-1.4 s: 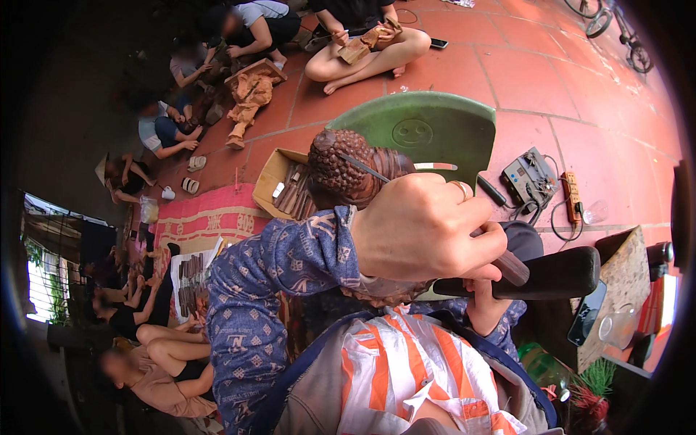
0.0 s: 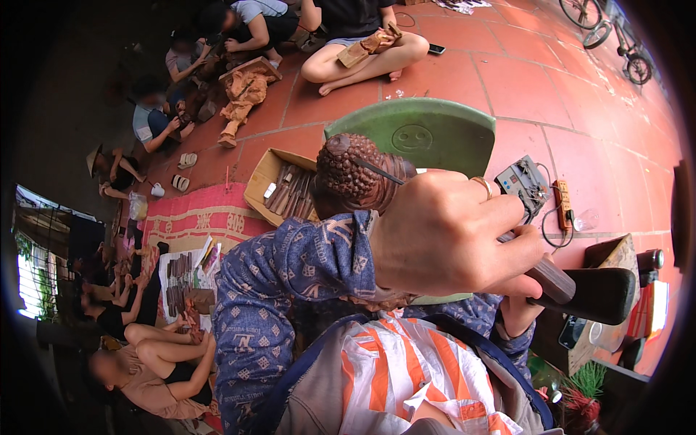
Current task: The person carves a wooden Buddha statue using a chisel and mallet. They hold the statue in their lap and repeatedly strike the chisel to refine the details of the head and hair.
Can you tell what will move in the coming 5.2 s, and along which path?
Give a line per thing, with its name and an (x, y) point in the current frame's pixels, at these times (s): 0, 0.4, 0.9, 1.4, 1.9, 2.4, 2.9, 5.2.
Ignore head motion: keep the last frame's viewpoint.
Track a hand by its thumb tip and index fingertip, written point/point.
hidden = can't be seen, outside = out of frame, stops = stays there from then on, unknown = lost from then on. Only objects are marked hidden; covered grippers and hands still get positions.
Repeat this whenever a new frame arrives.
wooden-handled chisel: (462, 221) (480, 224) (504, 194) (513, 133) (510, 150) (482, 189) (478, 180) (431, 275)
black wooden mallet: (576, 294) (606, 291) (624, 273) (654, 212) (654, 201) (593, 238) (588, 242) (524, 345)
left hand: (516, 287)/(508, 241) (532, 288)/(527, 235) (586, 266)/(544, 194) (624, 167)/(552, 121) (594, 207)/(578, 143) (528, 234)/(549, 196) (521, 221)/(542, 183) (447, 357)/(452, 294)
right hand: (518, 271)/(523, 273) (537, 267)/(543, 268) (570, 259)/(592, 226) (608, 214)/(622, 212) (604, 216)/(615, 209) (543, 242)/(553, 228) (537, 244)/(548, 247) (521, 276)/(529, 292)

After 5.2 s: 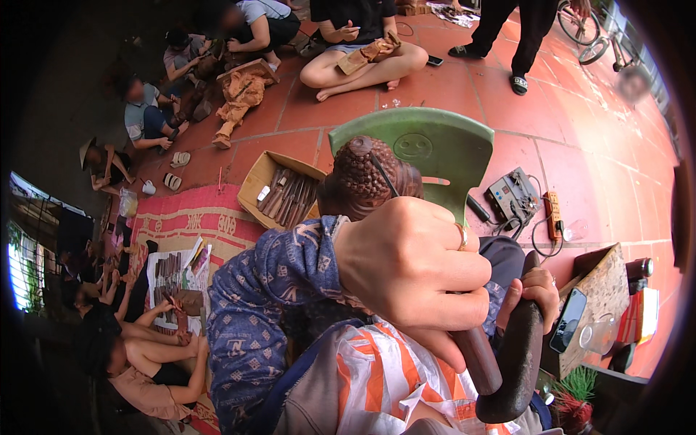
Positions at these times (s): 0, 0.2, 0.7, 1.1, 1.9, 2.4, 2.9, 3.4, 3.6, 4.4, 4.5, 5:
wooden-handled chisel: (437, 274) (442, 274) (451, 268) (458, 261) (465, 234) (468, 224) (471, 206) (475, 191) (471, 193) (488, 159) (489, 159) (501, 166)
black wooden mallet: (520, 343) (532, 349) (543, 324) (517, 259) (517, 276) (516, 277) (524, 266) (538, 260) (545, 259) (582, 218) (589, 217) (604, 232)
left hand: (453, 352)/(458, 291) (458, 352)/(460, 289) (479, 308)/(498, 290) (482, 292)/(497, 256) (487, 258)/(515, 239) (508, 266)/(518, 230) (503, 263)/(530, 206) (516, 222)/(528, 194) (509, 220)/(519, 197) (546, 182)/(534, 154) (551, 185)/(537, 155) (552, 205)/(561, 158)
right hand: (515, 278)/(523, 293) (524, 280)/(533, 295) (502, 281)/(515, 286) (472, 270)/(480, 269) (474, 277)/(487, 260) (474, 278)/(489, 255) (482, 265)/(493, 266) (497, 261)/(508, 262) (505, 261)/(517, 260) (541, 233)/(552, 231) (546, 232)/(557, 229) (561, 240)/(573, 241)

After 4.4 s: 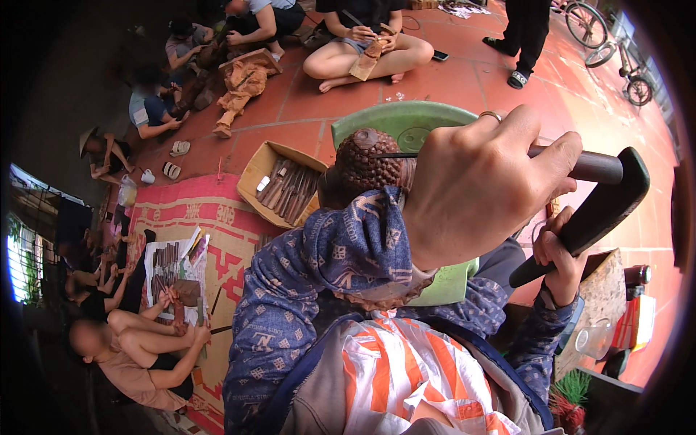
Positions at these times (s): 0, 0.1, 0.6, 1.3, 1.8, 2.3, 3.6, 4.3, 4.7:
wooden-handled chisel: (500, 158) (502, 158) (514, 166) (513, 221) (483, 250) (427, 315) (465, 318) (410, 270) (411, 276)
black wooden mallet: (587, 223) (594, 223) (608, 240) (634, 282) (555, 262) (464, 261) (478, 235) stops
dark wooden Buddha statue: (368, 185) (368, 185) (368, 185) (368, 185) (368, 185) (368, 185) (368, 185) (405, 212) (404, 211)
left hand: (558, 185)/(547, 156) (563, 189)/(551, 157) (563, 209)/(576, 162) (548, 273)/(570, 235) (513, 298)/(522, 267) (425, 317)/(449, 309) (370, 276)/(390, 260) (393, 216)/(373, 112) (394, 218)/(378, 128)
right hand: (547, 236)/(557, 234) (551, 235)/(563, 233) (566, 244)/(578, 246) (575, 258)/(580, 256) (503, 256)/(511, 252) (455, 285)/(472, 262) (445, 363)/(422, 311) (370, 304)/(395, 255) (363, 294)/(399, 257)

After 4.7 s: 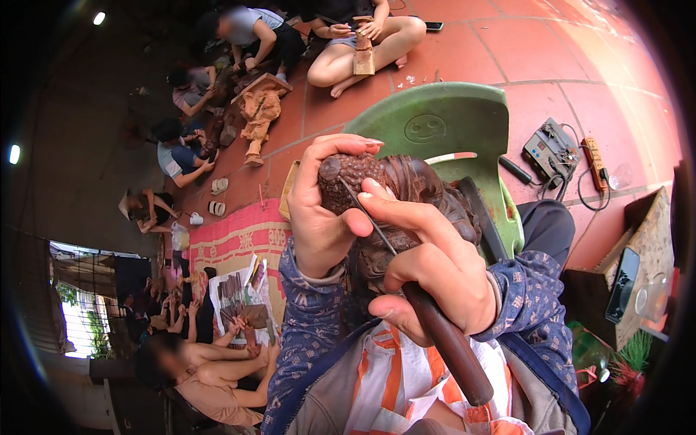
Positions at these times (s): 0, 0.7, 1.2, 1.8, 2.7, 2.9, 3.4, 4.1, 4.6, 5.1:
wooden-handled chisel: (411, 288) (438, 286) (455, 241) (441, 259) (455, 203) (463, 211) (463, 212) (467, 202) (462, 217) (463, 232)
left hand: (372, 241)/(356, 142) (384, 222)/(365, 143) (399, 219)/(363, 132) (392, 209)/(359, 129) (410, 195)/(361, 140) (410, 195)/(358, 139) (412, 195)/(362, 137) (410, 188)/(364, 140) (412, 194)/(365, 140) (410, 199)/(367, 142)
right hand: (366, 311)/(394, 272) (382, 269)/(426, 245) (426, 267)/(428, 259) (413, 298)/(407, 253) (466, 258)/(444, 225) (459, 263)/(442, 229) (460, 262)/(456, 231) (455, 252)/(457, 223) (446, 273)/(455, 234) (434, 285)/(456, 243)

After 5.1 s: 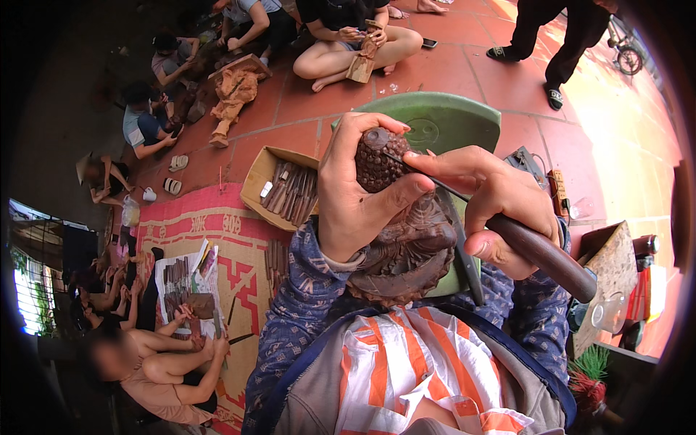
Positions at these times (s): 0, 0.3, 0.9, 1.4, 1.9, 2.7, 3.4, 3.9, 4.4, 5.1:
wooden-handled chisel: (492, 219) (492, 225) (493, 218) (498, 222) (491, 233) (483, 216) (474, 197) (470, 216) (465, 228) (495, 237)
left hand: (437, 186)/(394, 126) (436, 186)/(393, 125) (440, 189)/(394, 124) (440, 195)/(395, 126) (438, 191)/(395, 126) (438, 185)/(394, 128) (430, 173)/(389, 126) (435, 184)/(392, 130) (435, 188)/(393, 126) (440, 180)/(396, 126)
right hand: (472, 263)/(475, 231) (466, 267)/(471, 232) (474, 256)/(469, 230) (479, 274)/(483, 237) (452, 278)/(473, 242) (473, 244)/(471, 231) (480, 232)/(467, 214) (464, 243)/(455, 232) (451, 254)/(451, 236) (424, 280)/(472, 235)

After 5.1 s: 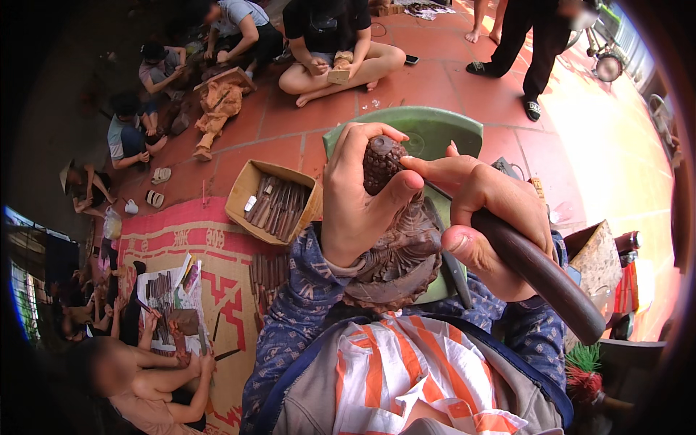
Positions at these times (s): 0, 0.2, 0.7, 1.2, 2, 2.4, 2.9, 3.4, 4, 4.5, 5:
wooden-handled chisel: (489, 226) (494, 206) (491, 235) (471, 227) (476, 226) (464, 225) (429, 221) (439, 240) (418, 249) (411, 258) (404, 269)
dark wooden Buddha statue: (391, 228) (387, 229) (393, 228) (405, 226) (405, 222) (404, 221) (399, 220) (397, 222) (390, 224) (383, 225) (382, 226)
left hand: (435, 182)/(391, 136) (437, 190)/(394, 137) (432, 197)/(389, 136) (427, 197)/(385, 135) (425, 197)/(379, 132) (424, 192)/(378, 134) (418, 184)/(381, 138) (419, 200)/(380, 134) (409, 202)/(379, 132) (405, 212)/(383, 132) (399, 212)/(386, 133)
right hand: (433, 265)/(468, 228) (449, 257)/(477, 218) (485, 257)/(461, 234) (486, 253)/(446, 211) (472, 244)/(450, 222) (457, 241)/(442, 227) (429, 246)/(417, 230) (422, 258)/(421, 243) (392, 256)/(410, 244) (384, 265)/(404, 254) (376, 262)/(396, 257)

